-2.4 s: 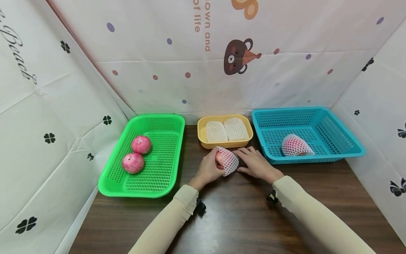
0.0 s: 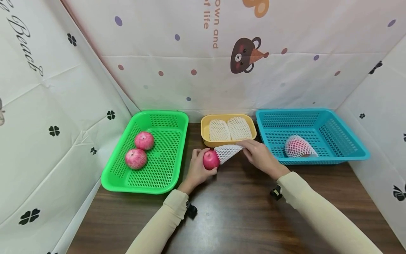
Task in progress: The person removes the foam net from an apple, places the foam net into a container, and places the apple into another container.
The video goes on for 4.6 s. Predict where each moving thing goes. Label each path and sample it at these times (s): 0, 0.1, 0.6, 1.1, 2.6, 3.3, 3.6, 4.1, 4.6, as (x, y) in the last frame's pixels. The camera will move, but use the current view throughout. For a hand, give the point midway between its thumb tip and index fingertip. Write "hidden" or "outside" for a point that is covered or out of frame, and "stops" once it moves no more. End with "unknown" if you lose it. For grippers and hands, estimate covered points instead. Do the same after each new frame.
white foam net: (227, 152) (229, 150) (231, 141) (223, 125) (213, 125) (213, 125) (213, 127) stops
right hand: (242, 146) (242, 145) (242, 133) (236, 125) (221, 131) (214, 130) (210, 134) stops

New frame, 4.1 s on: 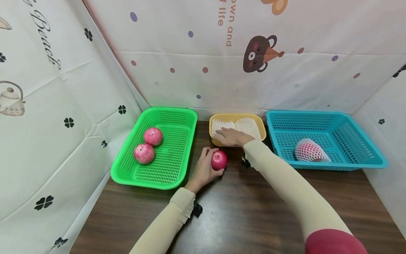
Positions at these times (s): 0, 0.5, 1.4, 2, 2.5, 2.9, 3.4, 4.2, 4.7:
red apple: (219, 160) (219, 160) (221, 160) (223, 162) (222, 162) (220, 154) (208, 144) (179, 132) (175, 133)
left hand: (222, 160) (222, 160) (224, 160) (225, 164) (224, 163) (222, 156) (212, 145) (181, 133) (176, 134)

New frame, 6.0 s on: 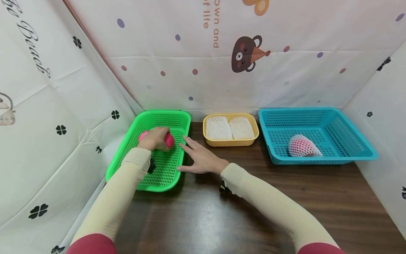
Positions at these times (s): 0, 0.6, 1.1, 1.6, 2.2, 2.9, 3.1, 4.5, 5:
left hand: (169, 142) (169, 145) (170, 143) (170, 144) (172, 140) (171, 123) (172, 121) (181, 117) (189, 116)

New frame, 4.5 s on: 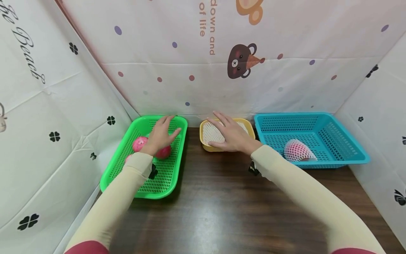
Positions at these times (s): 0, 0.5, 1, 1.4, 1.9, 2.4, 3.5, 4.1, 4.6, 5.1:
left hand: (177, 123) (185, 121) (195, 120) (205, 120) (216, 121) (229, 125) (257, 137) (266, 144) (272, 148) (273, 150)
right hand: (209, 131) (220, 127) (233, 124) (245, 121) (259, 119) (273, 122) (290, 134) (293, 138) (295, 141) (298, 147)

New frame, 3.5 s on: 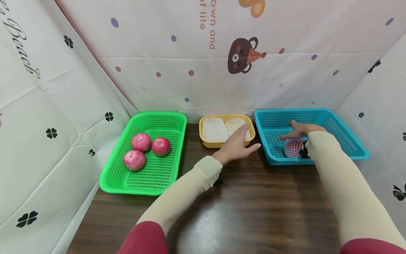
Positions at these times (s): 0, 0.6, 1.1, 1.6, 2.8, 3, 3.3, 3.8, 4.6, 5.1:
apple wrapped in foam net: (293, 147) (293, 147) (293, 147) (292, 147) (288, 146) (289, 147) (289, 146) (288, 140) (286, 130) (282, 127)
left hand: (257, 134) (266, 140) (273, 145) (274, 146) (273, 146) (273, 146) (274, 146) (273, 146) (267, 143) (257, 135)
right hand: (290, 130) (293, 134) (295, 137) (299, 143) stops

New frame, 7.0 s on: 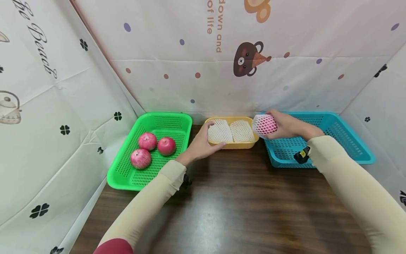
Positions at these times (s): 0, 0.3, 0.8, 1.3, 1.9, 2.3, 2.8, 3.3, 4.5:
apple wrapped in foam net: (265, 125) (260, 126) (251, 128) (245, 131) (239, 136) (236, 141) (231, 146) (228, 150) (222, 157)
left hand: (221, 132) (218, 131) (218, 132) (218, 133) (218, 135) (215, 136) (215, 140) (213, 145) (211, 152)
right hand: (267, 125) (261, 125) (252, 128) (247, 133) (241, 138) (238, 141) (232, 146) (229, 151) (224, 158)

